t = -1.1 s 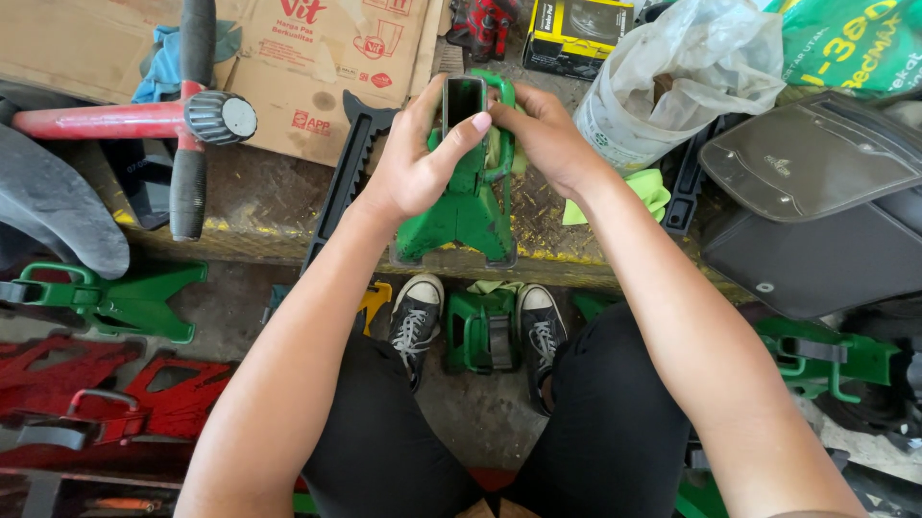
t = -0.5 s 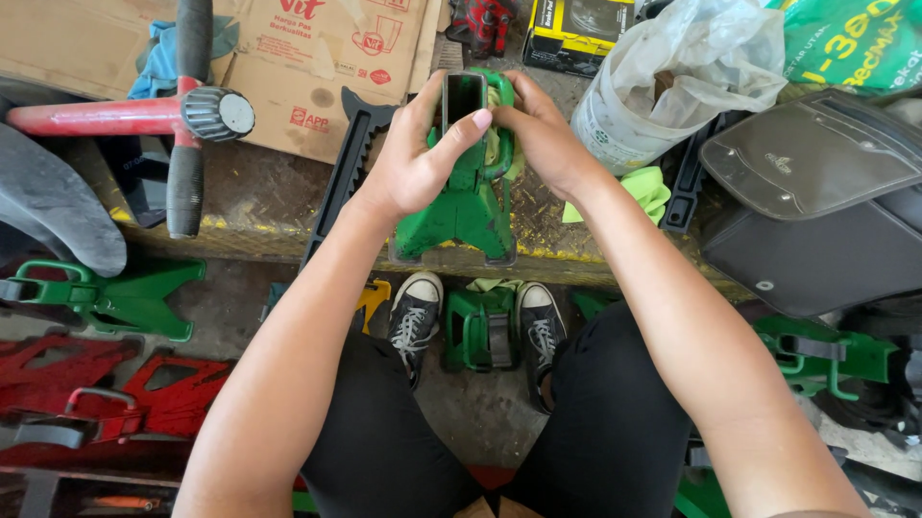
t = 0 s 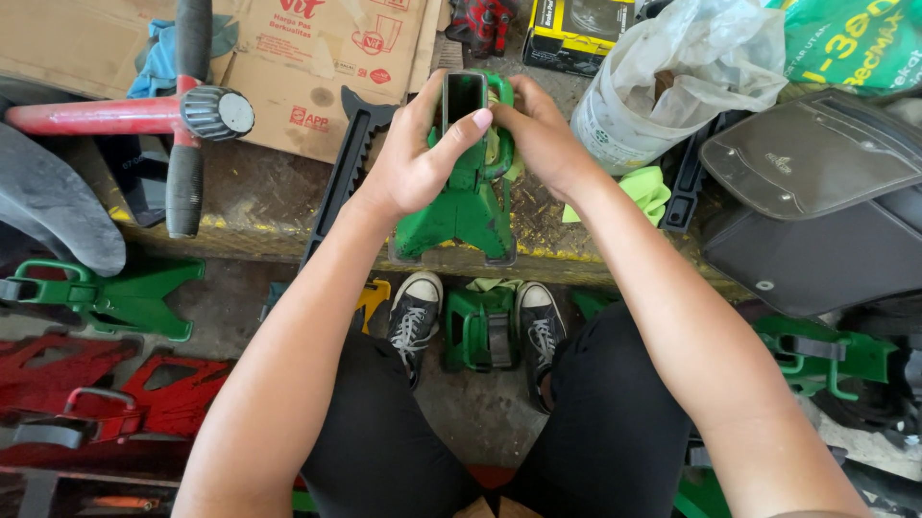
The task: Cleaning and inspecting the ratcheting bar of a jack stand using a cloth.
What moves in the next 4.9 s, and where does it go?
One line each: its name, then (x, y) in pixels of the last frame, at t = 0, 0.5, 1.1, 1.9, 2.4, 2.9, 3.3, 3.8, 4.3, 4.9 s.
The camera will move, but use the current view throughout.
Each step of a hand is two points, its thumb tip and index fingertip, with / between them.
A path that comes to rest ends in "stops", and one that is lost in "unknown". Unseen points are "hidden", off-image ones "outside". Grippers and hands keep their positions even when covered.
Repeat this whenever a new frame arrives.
right hand: (492, 107)/(482, 91) (491, 112)/(478, 62) (488, 121)/(474, 88) (482, 119)/(470, 91) (481, 118)/(470, 93) stops

